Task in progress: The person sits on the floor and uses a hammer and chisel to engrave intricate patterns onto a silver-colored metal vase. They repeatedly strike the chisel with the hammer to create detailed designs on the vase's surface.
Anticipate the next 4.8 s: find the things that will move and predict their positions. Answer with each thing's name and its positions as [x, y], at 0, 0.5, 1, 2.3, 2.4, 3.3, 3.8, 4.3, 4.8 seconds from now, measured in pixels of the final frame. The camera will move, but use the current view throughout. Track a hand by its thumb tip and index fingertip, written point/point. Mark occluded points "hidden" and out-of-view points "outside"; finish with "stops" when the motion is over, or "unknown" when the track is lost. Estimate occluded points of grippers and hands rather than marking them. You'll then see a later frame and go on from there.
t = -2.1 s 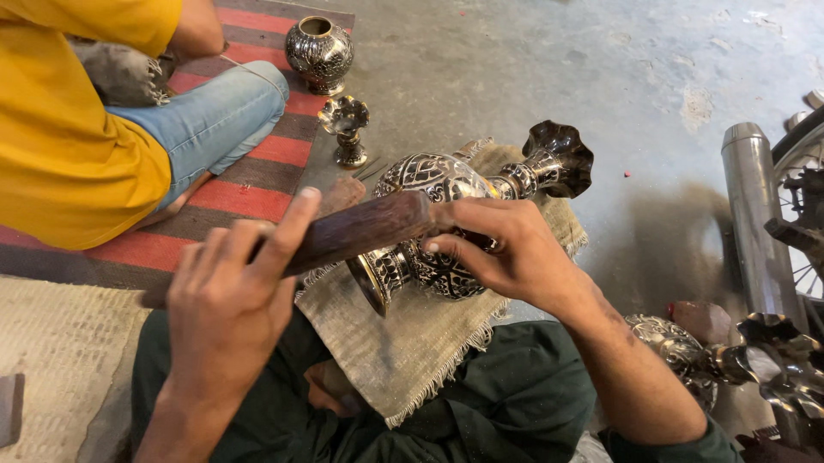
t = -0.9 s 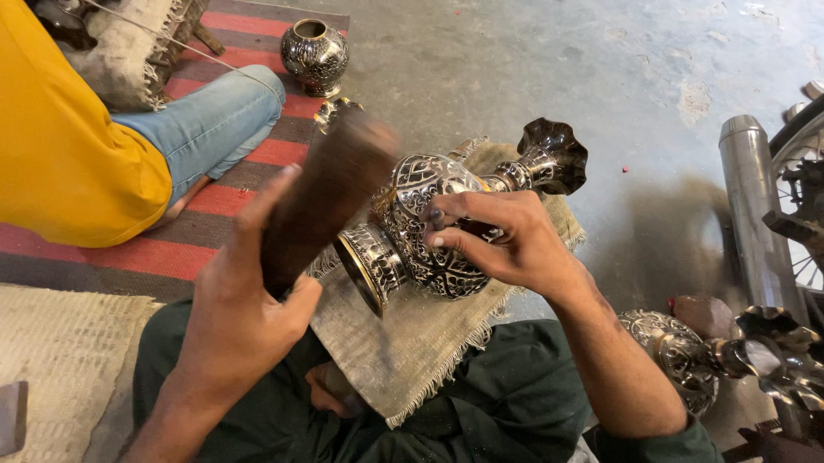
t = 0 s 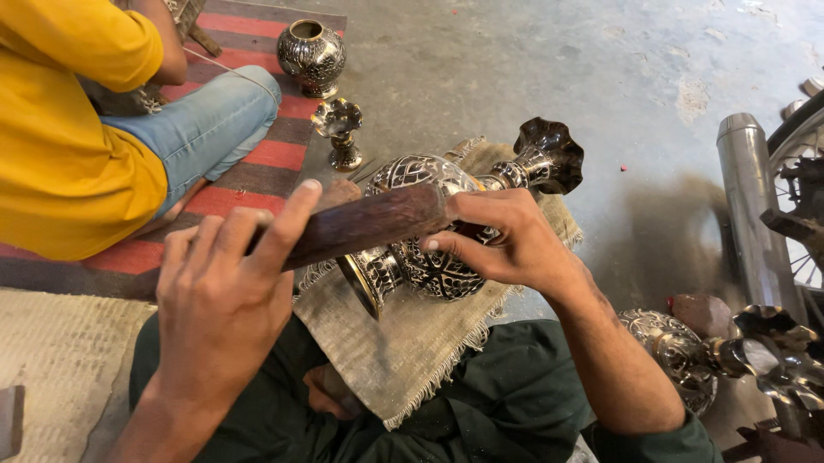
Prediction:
dark wooden mallet stick: [306, 238] [305, 232] [307, 231] [287, 228] [296, 232] [324, 201] [312, 209] [301, 214] [305, 194]
small metal chisel: [442, 255] [433, 238] [441, 242] [446, 217] [442, 219] [440, 225] [440, 226] [441, 234] [438, 224]
left hand: [279, 255]/[307, 185] [299, 275]/[289, 181] [290, 247]/[293, 173] [288, 273]/[271, 173] [291, 283]/[277, 180] [314, 257]/[318, 144] [295, 250]/[313, 153] [286, 243]/[322, 160] [296, 232]/[301, 130]
right hand: [431, 245]/[425, 229] [434, 245]/[421, 219] [433, 244]/[422, 232] [440, 224]/[427, 195] [442, 228]/[429, 197] [436, 233]/[432, 202] [435, 234]/[427, 219] [434, 235]/[423, 224] [438, 233]/[425, 204]

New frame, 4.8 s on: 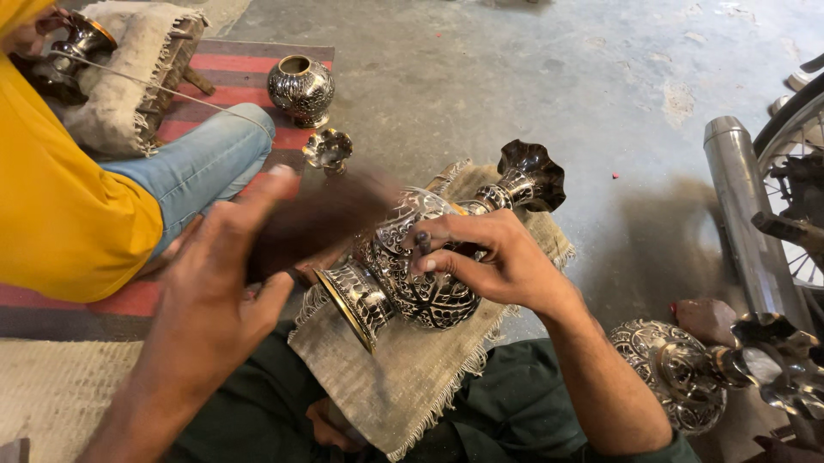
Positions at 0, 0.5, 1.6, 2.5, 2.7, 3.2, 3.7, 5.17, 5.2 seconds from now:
dark wooden mallet stick: [290, 238] [290, 214] [279, 248] [299, 238] [293, 234] [282, 229] [289, 222] [252, 219] [251, 222]
small metal chisel: [426, 253] [429, 245] [430, 239] [427, 247] [426, 247] [424, 247] [424, 247] [455, 198] [466, 196]
left hand: [284, 274]/[280, 180] [289, 259]/[282, 158] [287, 303]/[265, 208] [281, 282]/[309, 174] [280, 277]/[302, 171] [269, 259]/[300, 174] [283, 264]/[294, 164] [234, 266]/[249, 179] [240, 273]/[243, 178]
right hand: [426, 262]/[411, 235] [427, 253]/[417, 222] [428, 247]/[415, 215] [423, 256]/[414, 228] [423, 257]/[416, 225] [418, 257]/[413, 240] [424, 256]/[412, 227] [451, 206]/[440, 192] [461, 200]/[451, 181]

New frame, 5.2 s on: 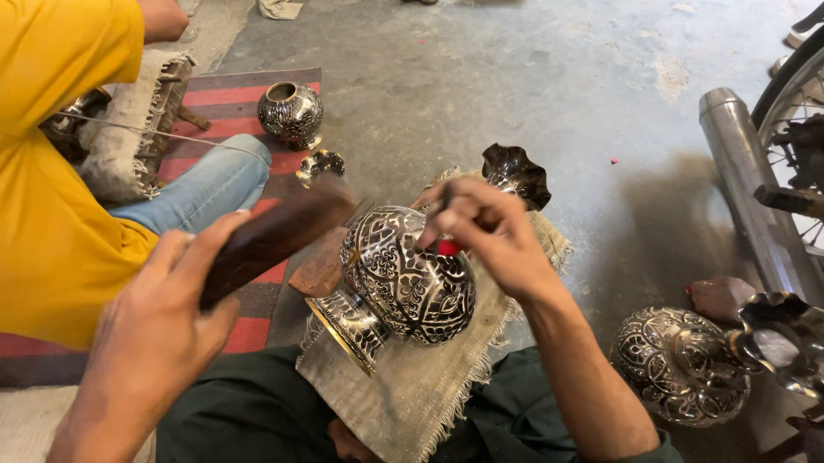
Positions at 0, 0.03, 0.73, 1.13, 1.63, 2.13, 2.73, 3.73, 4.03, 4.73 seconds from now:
dark wooden mallet stick: [245, 255] [244, 258] [282, 392] [255, 335] [266, 323] [278, 305] [251, 289] [263, 258] [266, 238] [285, 251]
small metal chisel: [440, 212] [451, 209] [424, 249] [433, 246] [403, 253] stops
left hand: [233, 302]/[237, 218] [239, 309]/[231, 217] [342, 403]/[315, 365] [290, 377]/[261, 330] [297, 361]/[260, 298] [282, 356]/[256, 271] [258, 324]/[259, 236] [268, 289]/[265, 215] [276, 284]/[267, 205] [281, 288]/[279, 211]
right hand: [436, 220]/[425, 208] [446, 213]/[435, 195] [422, 261]/[403, 234] [427, 255]/[416, 232] [407, 264]/[388, 232] [399, 265]/[384, 241] [389, 259]/[377, 244] [393, 260]/[386, 246] [397, 259]/[384, 233] [394, 256]/[384, 240]

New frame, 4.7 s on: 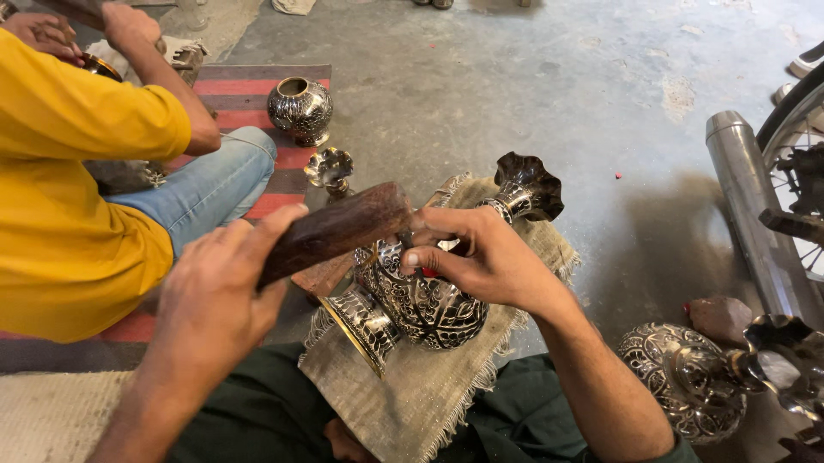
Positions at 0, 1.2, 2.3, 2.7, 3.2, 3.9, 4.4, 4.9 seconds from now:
dark wooden mallet stick: [296, 247] [280, 268] [269, 244] [282, 260] [276, 236] [292, 253] [286, 252] [274, 253]
left hand: [290, 283]/[294, 206] [282, 320]/[264, 239] [275, 294]/[251, 209] [276, 298]/[286, 214] [284, 289]/[281, 210] [284, 284]/[268, 210] [279, 283]/[287, 207] [273, 286]/[275, 214]
right hand: [406, 257]/[397, 241] [416, 266]/[421, 262] [413, 268]/[398, 238] [411, 268]/[400, 254] [412, 266]/[397, 235] [412, 267]/[397, 245] [408, 269]/[393, 256] [430, 255]/[413, 237]

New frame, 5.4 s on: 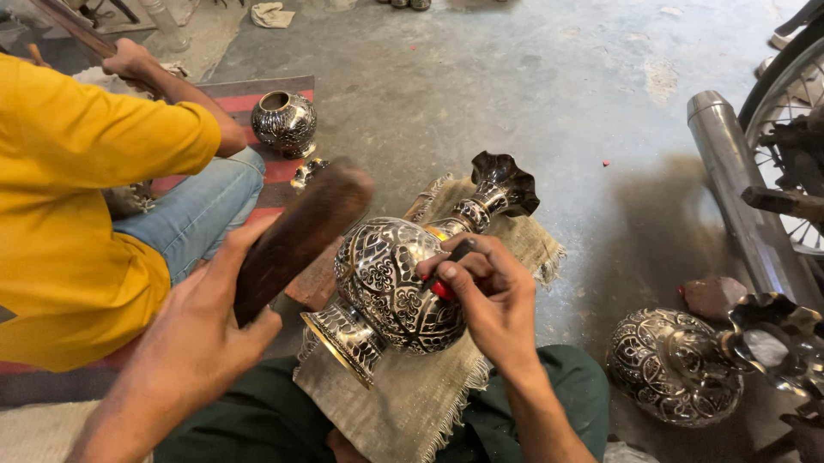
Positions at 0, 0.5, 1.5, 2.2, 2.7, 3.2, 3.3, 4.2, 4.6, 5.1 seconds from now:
dark wooden mallet stick: [281, 257] [273, 220] [252, 207] [325, 199] [271, 198] [283, 197] [343, 188] [291, 255] [326, 445] [336, 411]
small metal chisel: [445, 266] [438, 266] [434, 271] [431, 272] [431, 269] [434, 266] [435, 265] [495, 238] [438, 271] [557, 257]
left hand: [277, 309]/[270, 220] [273, 249]/[326, 173] [268, 235]/[319, 163] [278, 244]/[326, 159] [269, 225]/[327, 158] [269, 221]/[317, 155] [294, 240]/[324, 141] [240, 314]/[269, 225] [315, 451]/[309, 399] [369, 401]/[328, 367]
right hand: [449, 268]/[446, 245] [435, 267]/[437, 242] [428, 272]/[431, 251] [427, 273]/[426, 246] [427, 270]/[423, 249] [433, 265]/[431, 241] [432, 266]/[433, 243] [493, 237]/[489, 230] [399, 338]/[438, 282] [544, 234]/[536, 244]

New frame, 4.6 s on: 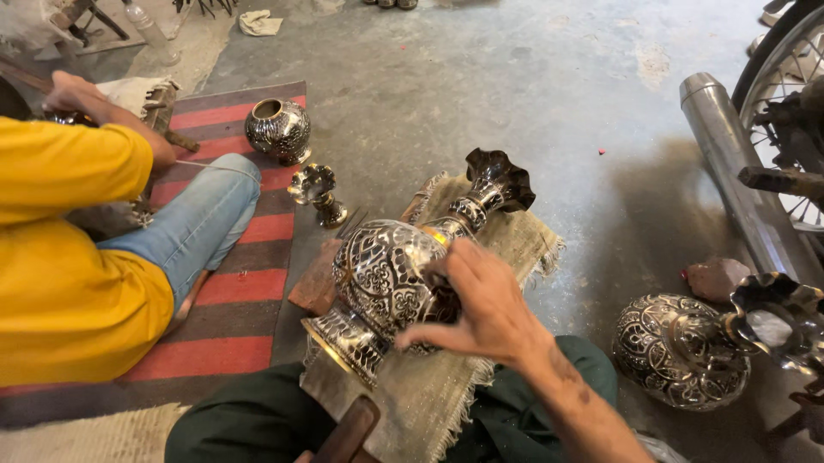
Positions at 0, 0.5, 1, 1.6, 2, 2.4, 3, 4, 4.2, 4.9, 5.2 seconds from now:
dark wooden mallet stick: [337, 448] [345, 414] [351, 458] [351, 458] [337, 429] [300, 427] [263, 362] [251, 333] [241, 326] [241, 315] [234, 310]
small metal chisel: [438, 270] [557, 248] [559, 265] [562, 283] [479, 270] [375, 270] [377, 274] [373, 271] stops
left hand: [327, 454]/[318, 403] [378, 402]/[335, 371] [384, 367]/[373, 356] [393, 370]/[385, 346] [359, 425]/[330, 382] [342, 440]/[319, 401] [311, 386]/[270, 330] [292, 357]/[254, 299] [283, 352]/[246, 289] [278, 343]/[255, 266] [278, 336]/[253, 264]
right hand: [403, 338]/[438, 281] [543, 227]/[535, 237] [503, 298]/[510, 276] [557, 264]/[559, 255] [475, 282]/[467, 262] [377, 288]/[366, 269] [383, 291]/[361, 262] [375, 290]/[368, 261] [369, 293]/[359, 264] [370, 292]/[358, 265] [375, 289]/[365, 266]

